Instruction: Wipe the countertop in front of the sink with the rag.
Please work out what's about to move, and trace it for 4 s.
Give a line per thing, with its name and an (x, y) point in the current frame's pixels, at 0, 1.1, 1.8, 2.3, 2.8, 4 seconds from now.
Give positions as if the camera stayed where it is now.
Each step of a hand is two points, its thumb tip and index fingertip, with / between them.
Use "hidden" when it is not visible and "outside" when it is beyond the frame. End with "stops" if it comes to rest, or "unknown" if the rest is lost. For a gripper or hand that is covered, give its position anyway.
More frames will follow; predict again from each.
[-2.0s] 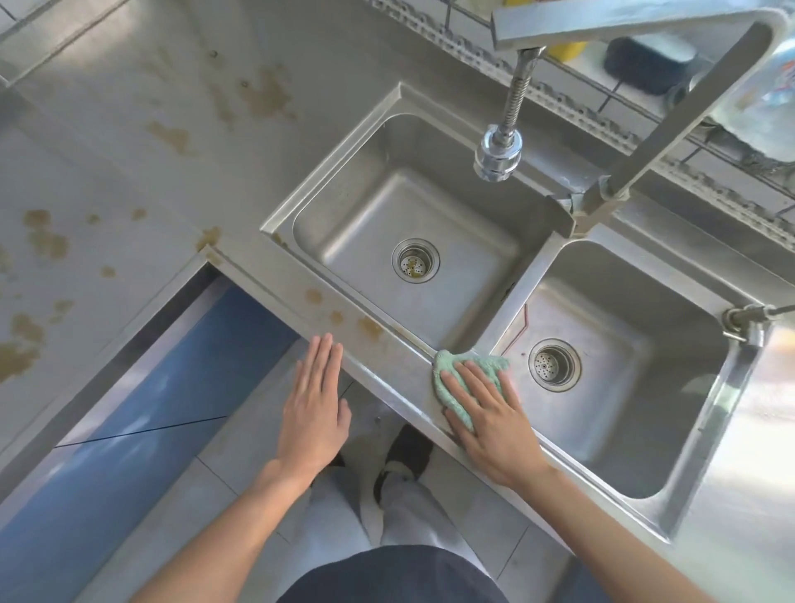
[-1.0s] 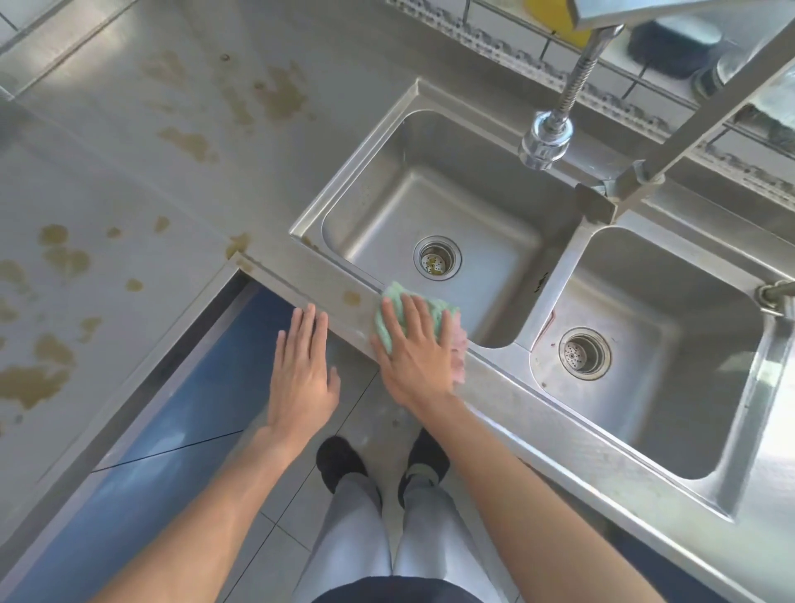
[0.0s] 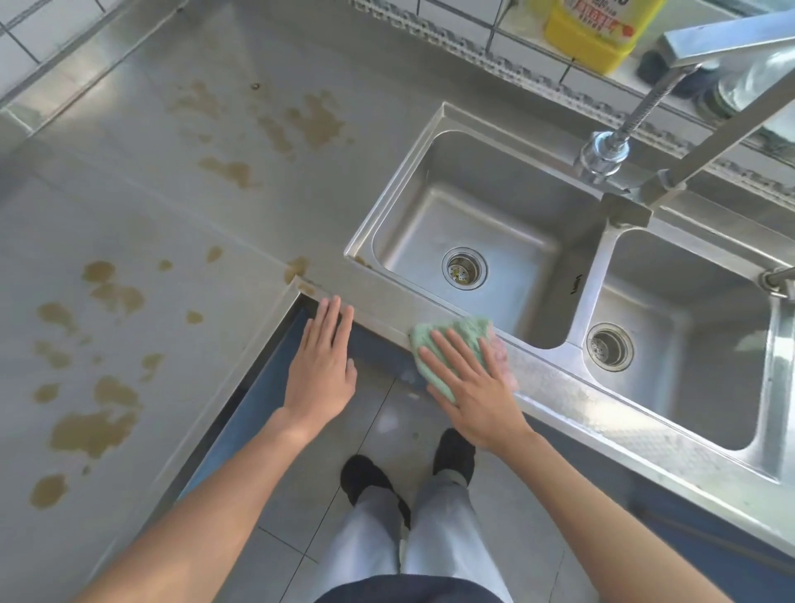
green and pink rag: (460, 353) (388, 274) (374, 265) (415, 290) (352, 289) (344, 258)
left hand: (346, 357)/(340, 303) (346, 351)/(343, 306) (334, 346)/(336, 311) (279, 337)/(261, 301) (280, 353)/(260, 303) (282, 328)/(275, 293)
right hand: (434, 384)/(427, 347) (377, 287)/(373, 265) (369, 271)/(365, 257) (395, 286)/(398, 275) (334, 323)/(323, 293) (337, 286)/(326, 260)

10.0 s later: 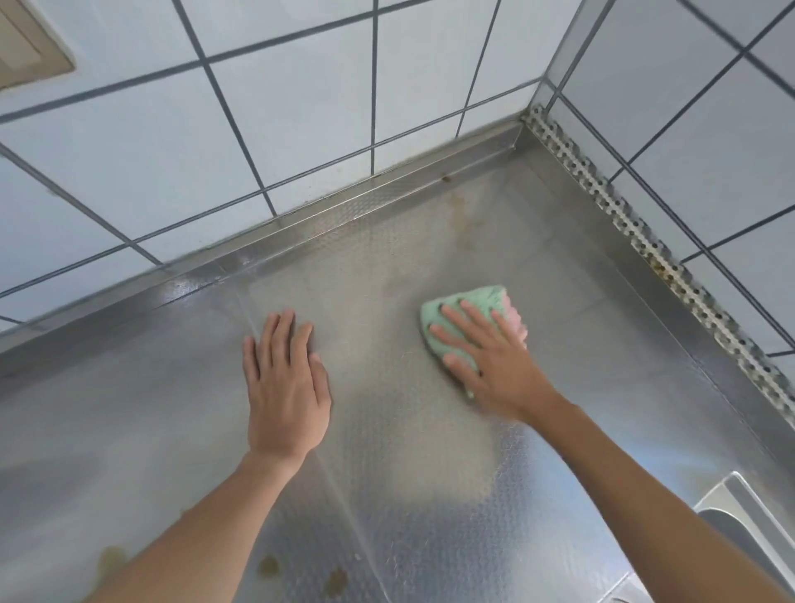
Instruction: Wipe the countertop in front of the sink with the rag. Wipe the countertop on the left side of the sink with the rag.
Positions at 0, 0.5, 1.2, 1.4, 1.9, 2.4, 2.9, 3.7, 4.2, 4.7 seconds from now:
green and pink rag: (471, 327) (455, 354) (438, 262) (474, 281) (465, 213) (453, 217) (531, 200) (480, 328) (558, 480) (547, 547)
left hand: (307, 356)/(302, 331) (309, 347)/(310, 334) (355, 309)/(348, 278) (357, 307)/(348, 277) (355, 308)/(346, 277) (355, 307)/(346, 276) (354, 307)/(345, 276) (356, 310)/(351, 276) (456, 538)/(461, 497) outside
right hand: (447, 352)/(432, 322) (426, 384)/(416, 346) (403, 274)/(399, 246) (450, 309)/(437, 280) (430, 217)/(427, 193) (414, 229)/(408, 203) (496, 192)/(502, 172) (441, 340)/(437, 306) (518, 507)/(513, 457) outside/(504, 558)

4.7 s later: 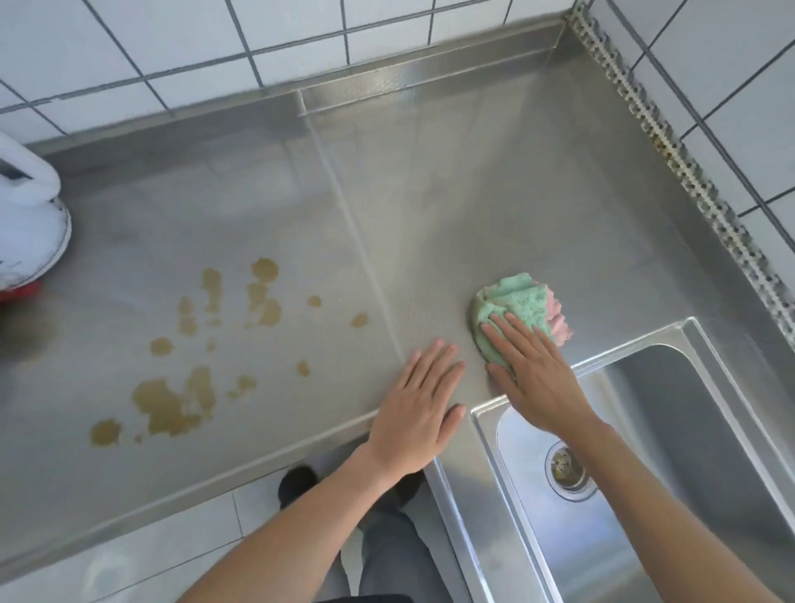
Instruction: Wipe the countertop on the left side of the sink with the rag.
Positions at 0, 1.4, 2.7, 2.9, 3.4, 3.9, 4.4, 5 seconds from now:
green and pink rag: (518, 318) (375, 362) (335, 360) (350, 275) (283, 361) (237, 413) (198, 404) (131, 375)
left hand: (461, 402)/(456, 363) (281, 484)/(288, 438) (234, 521)/(225, 467) (235, 520)/(227, 467) (209, 526)/(223, 487) (146, 539)/(171, 504) (97, 539)/(116, 522) (21, 414)/(40, 384)
right hand: (492, 366)/(484, 329) (355, 384)/(362, 347) (330, 400)/(318, 364) (325, 300)/(332, 271) (268, 394)/(274, 355) (208, 447)/(222, 401) (154, 428)/(181, 385) (83, 408)/(106, 366)

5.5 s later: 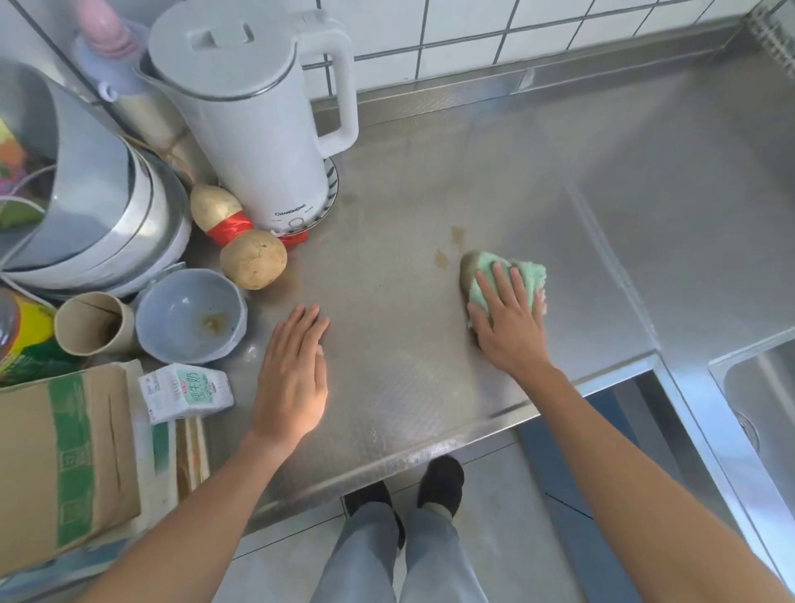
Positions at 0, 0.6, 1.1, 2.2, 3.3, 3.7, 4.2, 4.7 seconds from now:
green and pink rag: (503, 285) (489, 294) (447, 274) (539, 145) (420, 287) (420, 400) (597, 586) outside
left hand: (311, 348)/(319, 322) (344, 307)/(345, 282) (362, 276)/(360, 250) (379, 243)/(369, 215) (320, 389)/(320, 358) (318, 388)/(322, 361) (388, 519)/(405, 505) outside
right hand: (474, 303)/(480, 276) (477, 326)/(467, 297) (440, 312)/(427, 283) (521, 166)/(520, 147) (386, 315)/(388, 284) (437, 448)/(406, 414) outside/(591, 584) outside

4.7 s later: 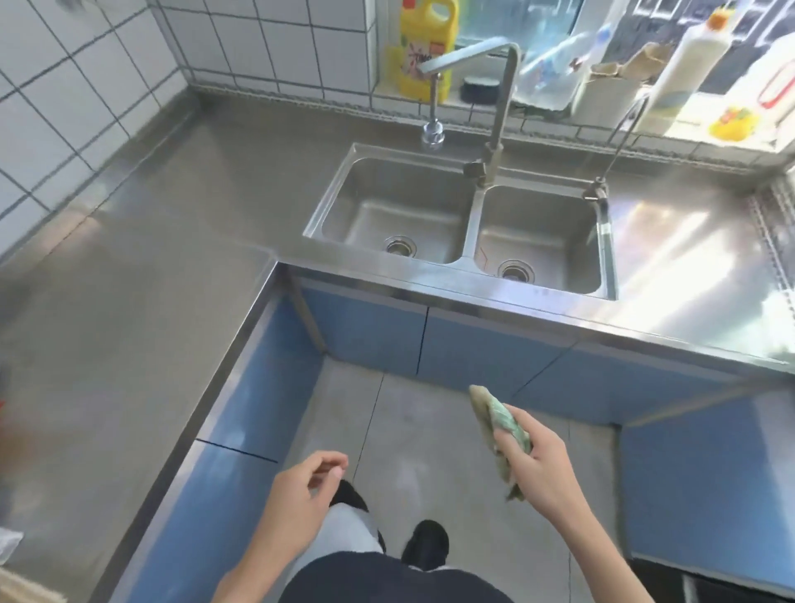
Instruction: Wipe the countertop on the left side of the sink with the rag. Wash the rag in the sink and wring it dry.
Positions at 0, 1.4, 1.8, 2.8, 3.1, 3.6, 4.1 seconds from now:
green and pink rag: (499, 431) (486, 187) (448, 180) (431, 194) (433, 198) (440, 199) (439, 203)
left hand: (337, 472)/(348, 467) (400, 211)/(406, 209) (435, 163)/(445, 179) (419, 179)/(425, 183) (420, 183)/(426, 189) (430, 170)/(442, 187) (427, 180)/(434, 186)
right hand: (500, 430)/(485, 410) (493, 181)/(486, 179) (461, 162)/(449, 176) (476, 173)/(480, 186) (466, 176)/(479, 185) (446, 173)/(438, 197) (443, 187)/(446, 202)

